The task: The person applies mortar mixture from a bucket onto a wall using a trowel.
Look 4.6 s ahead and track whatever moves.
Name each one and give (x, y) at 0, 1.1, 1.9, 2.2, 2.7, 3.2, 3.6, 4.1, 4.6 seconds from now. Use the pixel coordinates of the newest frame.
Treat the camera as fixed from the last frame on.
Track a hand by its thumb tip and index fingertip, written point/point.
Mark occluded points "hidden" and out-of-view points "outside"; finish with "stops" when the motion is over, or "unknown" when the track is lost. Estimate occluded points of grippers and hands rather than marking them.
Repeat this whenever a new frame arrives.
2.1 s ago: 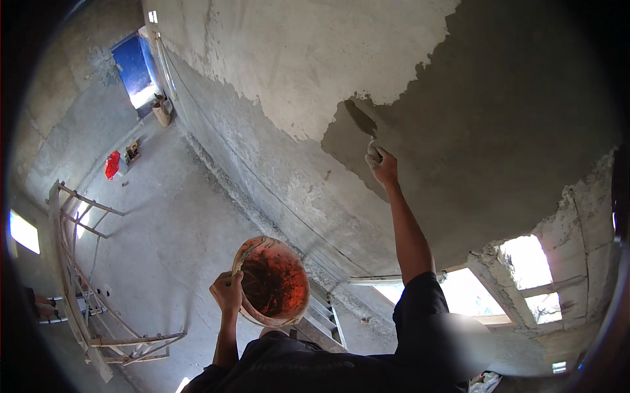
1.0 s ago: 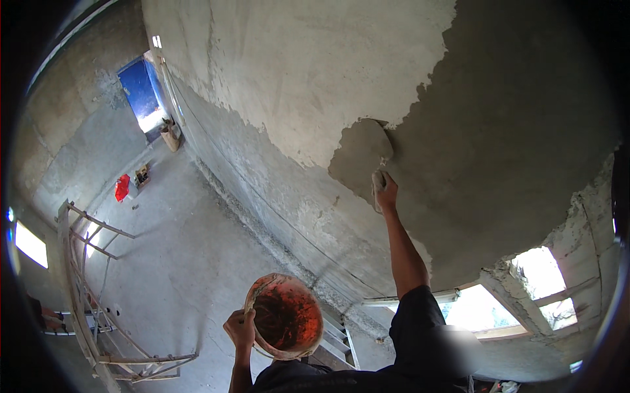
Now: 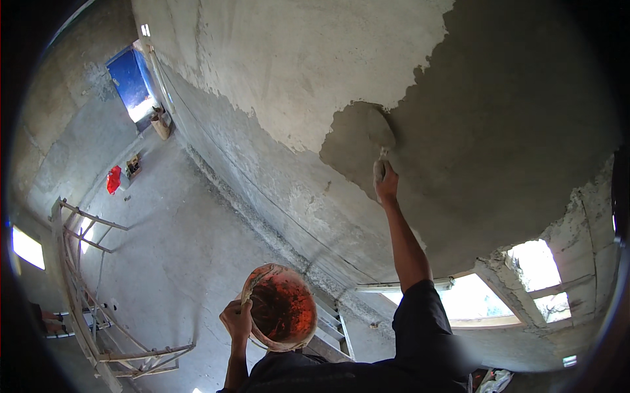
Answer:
orange mortar bucket: (279, 308) (285, 309) (287, 309) (288, 308) (291, 308) (288, 310) (280, 302) (272, 292) (230, 321)
pointed masonry trowel: (383, 140) (372, 155) (394, 142) (411, 141) (397, 155) (391, 148) (374, 269) (378, 262) (387, 138)
left hand: (249, 302)/(245, 308) (258, 303)/(255, 306) (261, 301)/(258, 305) (262, 300)/(258, 305) (268, 300)/(264, 303) (264, 302)/(261, 305) (272, 299)/(266, 295) (246, 295)/(240, 296) (218, 339)/(221, 346)
right hand: (377, 164)/(379, 165) (374, 172)/(378, 174) (392, 163)/(397, 163) (402, 163)/(407, 160) (396, 173)/(399, 175) (386, 168)/(391, 166) (367, 287)/(378, 284) (376, 284)/(384, 278) (380, 163)/(389, 152)

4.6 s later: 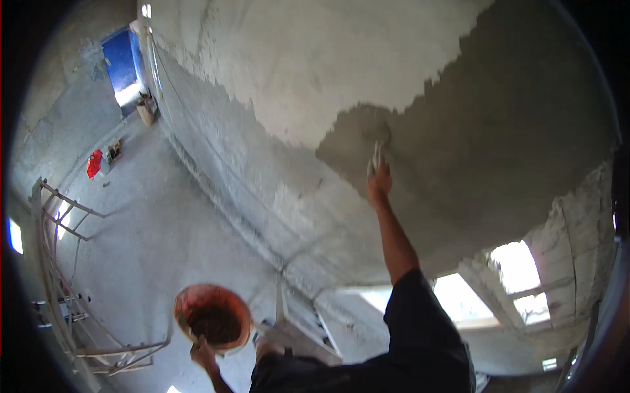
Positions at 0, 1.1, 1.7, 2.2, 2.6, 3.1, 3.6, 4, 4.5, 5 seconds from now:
orange mortar bucket: (213, 317) (222, 321) (225, 320) (225, 323) (227, 323) (226, 324) (227, 325) (225, 315) (255, 295) (326, 286)
pointed masonry trowel: (379, 140) (377, 140) (377, 147) (383, 137) (361, 149) (366, 150) (366, 153) (354, 176) (341, 301) (322, 316)
left hand: (201, 337)/(203, 344) (205, 339)/(211, 349) (205, 337)/(212, 351) (206, 339)/(211, 350) (208, 339)/(211, 347) (207, 339)/(210, 346) (208, 341)/(212, 351) (204, 329)/(204, 335) (238, 286)/(230, 279) (299, 274)/(292, 267)
right hand: (370, 164)/(380, 154) (370, 167)/(379, 155) (372, 173)/(381, 161) (375, 164)/(384, 153) (360, 175)/(367, 163) (367, 180)/(370, 165) (364, 183)/(371, 170) (360, 200)/(361, 188) (343, 324)/(348, 319) (328, 338)/(322, 341)

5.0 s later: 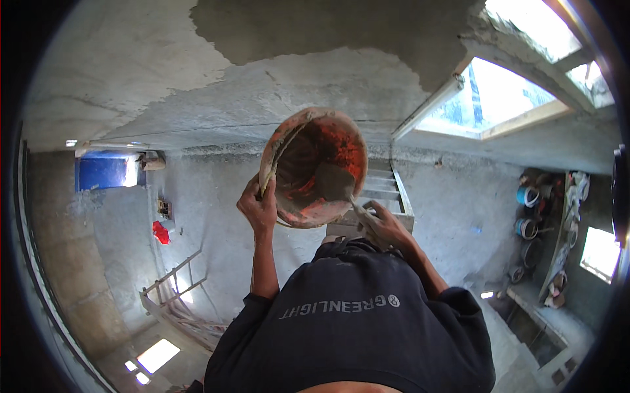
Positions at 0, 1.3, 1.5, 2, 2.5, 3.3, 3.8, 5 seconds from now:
orange mortar bucket: (313, 167) (329, 166) (305, 158) (276, 210) (285, 230) (288, 227) (287, 226) (282, 186)
pointed masonry trowel: (344, 194) (317, 179) (334, 169) (258, 42) (238, 22) (242, 8) (257, 29) (338, 158)
left hand: (273, 178)/(266, 176) (275, 175)/(270, 175) (260, 176)/(256, 176) (256, 232)/(254, 234) (268, 254)/(271, 257) (271, 250)/(275, 253) (270, 248)/(269, 249) (255, 200)/(251, 197)
right hand: (360, 214)/(363, 217) (338, 205)/(334, 195) (359, 202)/(352, 188) (270, 64)/(270, 51) (252, 42)/(255, 30) (252, 31)/(254, 18) (273, 47)/(274, 34) (361, 178)/(362, 167)

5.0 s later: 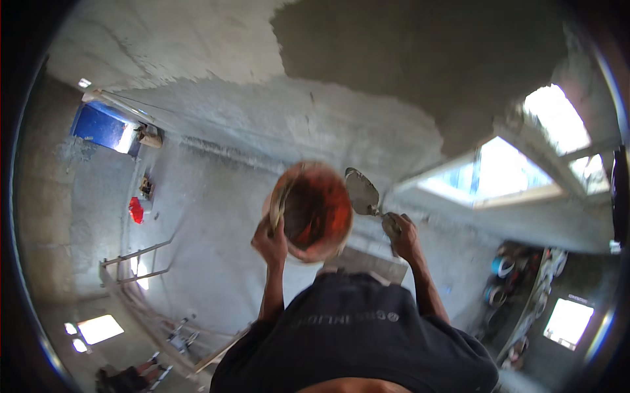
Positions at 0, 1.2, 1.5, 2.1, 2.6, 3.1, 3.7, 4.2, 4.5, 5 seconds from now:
orange mortar bucket: (309, 211) (346, 203) (342, 200) (349, 195) (351, 181) (300, 208) (285, 250) (293, 250) stops
pointed masonry trowel: (369, 200) (342, 215) (328, 218) (322, 195) (339, 198) (356, 108) (310, 25) (333, 40) (316, 23) (307, 43)
left hand: (279, 218)/(273, 214) (293, 199)/(291, 192) (284, 193)/(283, 186) (282, 199)/(284, 189) (281, 191)/(283, 184) (265, 226)/(264, 226) (261, 274)/(264, 275) (271, 271)/(271, 272) stops
right hand: (386, 224)/(388, 214) (355, 234)/(359, 236) (348, 238)/(351, 234) (330, 230)/(331, 221) (349, 235)/(349, 227) (368, 137)/(375, 124) (319, 48)/(330, 39) (337, 49)/(349, 49) (324, 46)/(337, 41) (316, 55)/(329, 52)

